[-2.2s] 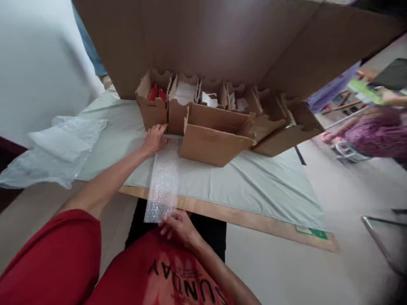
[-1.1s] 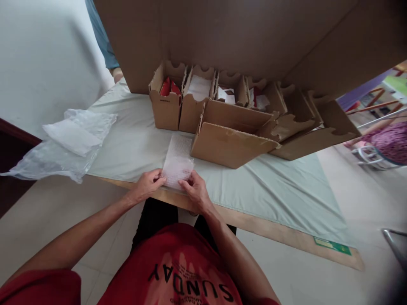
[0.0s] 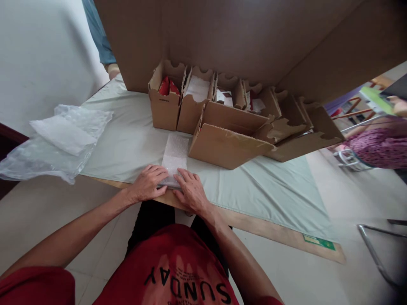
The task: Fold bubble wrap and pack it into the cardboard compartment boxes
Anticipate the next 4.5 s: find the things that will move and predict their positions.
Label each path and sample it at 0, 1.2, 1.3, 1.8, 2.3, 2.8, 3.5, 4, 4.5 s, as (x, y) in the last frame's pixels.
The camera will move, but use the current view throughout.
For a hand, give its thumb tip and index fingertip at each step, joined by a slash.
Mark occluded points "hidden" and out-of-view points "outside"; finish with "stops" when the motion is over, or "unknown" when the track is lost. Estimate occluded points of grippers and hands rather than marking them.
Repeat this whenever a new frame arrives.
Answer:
bubble wrap strip: (174, 163) (175, 164) (176, 164) (177, 171) (177, 169) (180, 174) (270, 159) (281, 109) (241, 130)
left hand: (165, 184)/(170, 177) (167, 171)/(170, 168) (169, 176)/(171, 166) (169, 167)/(167, 162) (168, 177)/(164, 171) (178, 181)/(175, 175) (221, 145)/(226, 127) (207, 150)/(216, 148) (206, 149)/(217, 148)
right hand: (175, 190)/(172, 176) (180, 185)/(176, 176) (182, 180)/(177, 175) (184, 174)/(185, 168) (187, 169)/(190, 164) (188, 178)/(191, 181) (280, 162)/(274, 160) (288, 112)/(286, 113) (247, 131)/(244, 132)

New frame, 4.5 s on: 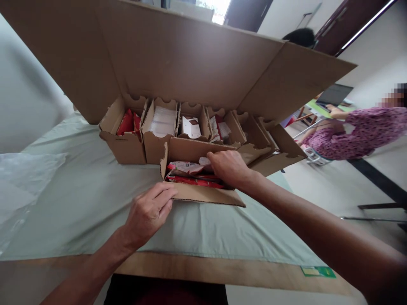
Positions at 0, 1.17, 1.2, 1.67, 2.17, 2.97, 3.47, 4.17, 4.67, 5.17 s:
bubble wrap strip: (205, 161) (212, 168) (212, 168) (212, 168) (210, 193) (176, 200) (48, 172) (56, 138) (82, 117) (84, 120)
cardboard compartment box: (200, 175) (201, 177) (201, 177) (199, 175) (189, 201) (162, 215) (37, 196) (57, 158) (83, 127) (81, 134)
left hand: (167, 197)/(180, 193) (163, 185)/(145, 163) (165, 183)/(147, 162) (169, 181)/(165, 163) (154, 217)/(155, 194) (120, 251)/(123, 218) (54, 240)/outside (87, 178)/(11, 177) (108, 150)/(57, 142) (111, 172)/(77, 160)
right hand: (212, 161)/(211, 161) (256, 183)/(250, 180) (256, 187)/(250, 182) (223, 189)/(227, 169) (226, 219)/(215, 204) (199, 226)/(190, 207) (81, 162)/(101, 148) (113, 194)/(114, 184) (125, 197)/(122, 193) (126, 196)/(121, 194)

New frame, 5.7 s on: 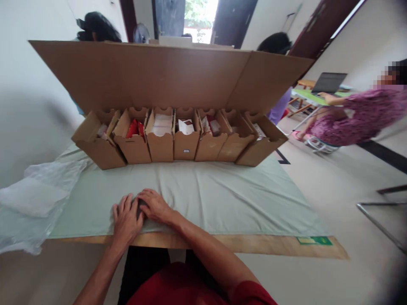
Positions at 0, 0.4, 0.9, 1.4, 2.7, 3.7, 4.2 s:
left hand: (139, 209)/(138, 198) (155, 226)/(157, 214) (171, 206)/(174, 199) (206, 147)/(210, 134) (181, 224)/(180, 206) (148, 228)/(148, 216) (210, 196)/(211, 183)
right hand: (141, 207)/(135, 201) (193, 236)/(186, 231) (233, 197)/(227, 194) (264, 156)/(268, 145) (218, 215)/(216, 206) unknown

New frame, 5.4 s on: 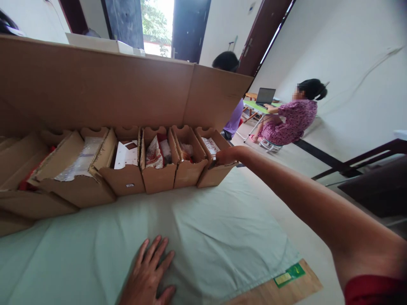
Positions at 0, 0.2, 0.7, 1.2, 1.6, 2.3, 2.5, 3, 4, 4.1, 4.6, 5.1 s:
long bubble wrap strip: hidden hidden hidden (199, 215) (148, 264) outside outside (125, 269) stops
bubble wrap sheet: (187, 150) (187, 150) (187, 150) (187, 150) (187, 150) (187, 150) (187, 150) (187, 150) (187, 134) (187, 132) (138, 261) outside
left hand: (172, 279)/(175, 251) (173, 282)/(175, 252) (171, 280)/(175, 253) (157, 267)/(158, 239) (122, 287)/(131, 261) outside outside (63, 282)/(63, 276) (71, 262)/(73, 248) (65, 262)/(65, 246) outside/(106, 252) outside

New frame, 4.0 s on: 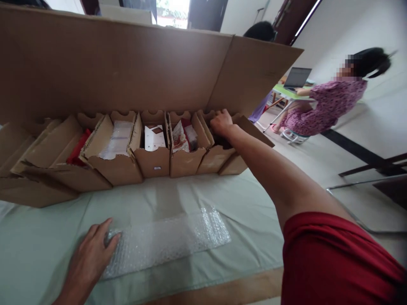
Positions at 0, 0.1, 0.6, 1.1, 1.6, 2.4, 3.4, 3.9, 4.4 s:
bubble wrap sheet: (214, 120) (214, 118) (183, 241) (150, 296) (151, 281) (163, 259) (156, 253) stops
bubble wrap sheet: (191, 135) (191, 135) (191, 135) (191, 135) (191, 135) (191, 135) (191, 135) (191, 133) (187, 121)
left hand: (115, 231)/(114, 221) (111, 230)/(109, 218) (154, 278)/(149, 226) outside/(128, 293) (117, 302)/(114, 252) (133, 267)/(128, 229) (133, 249)/(134, 229) (150, 256)/(161, 232) (147, 252)/(151, 233)

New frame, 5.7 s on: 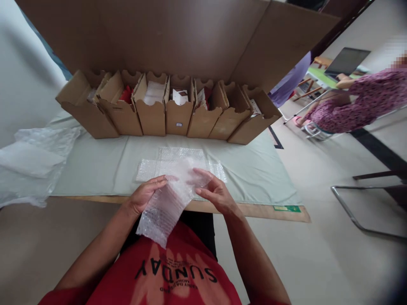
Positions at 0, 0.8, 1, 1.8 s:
bubble wrap sheet: (170, 200) (173, 199) (176, 198) (182, 177)
left hand: (169, 182)/(175, 179) (182, 196)/(176, 175) (162, 176)/(165, 178) (154, 162)/(156, 159)
right hand: (196, 189)/(192, 169) (182, 182)/(182, 181) (199, 179)/(197, 179) (219, 157)/(219, 162)

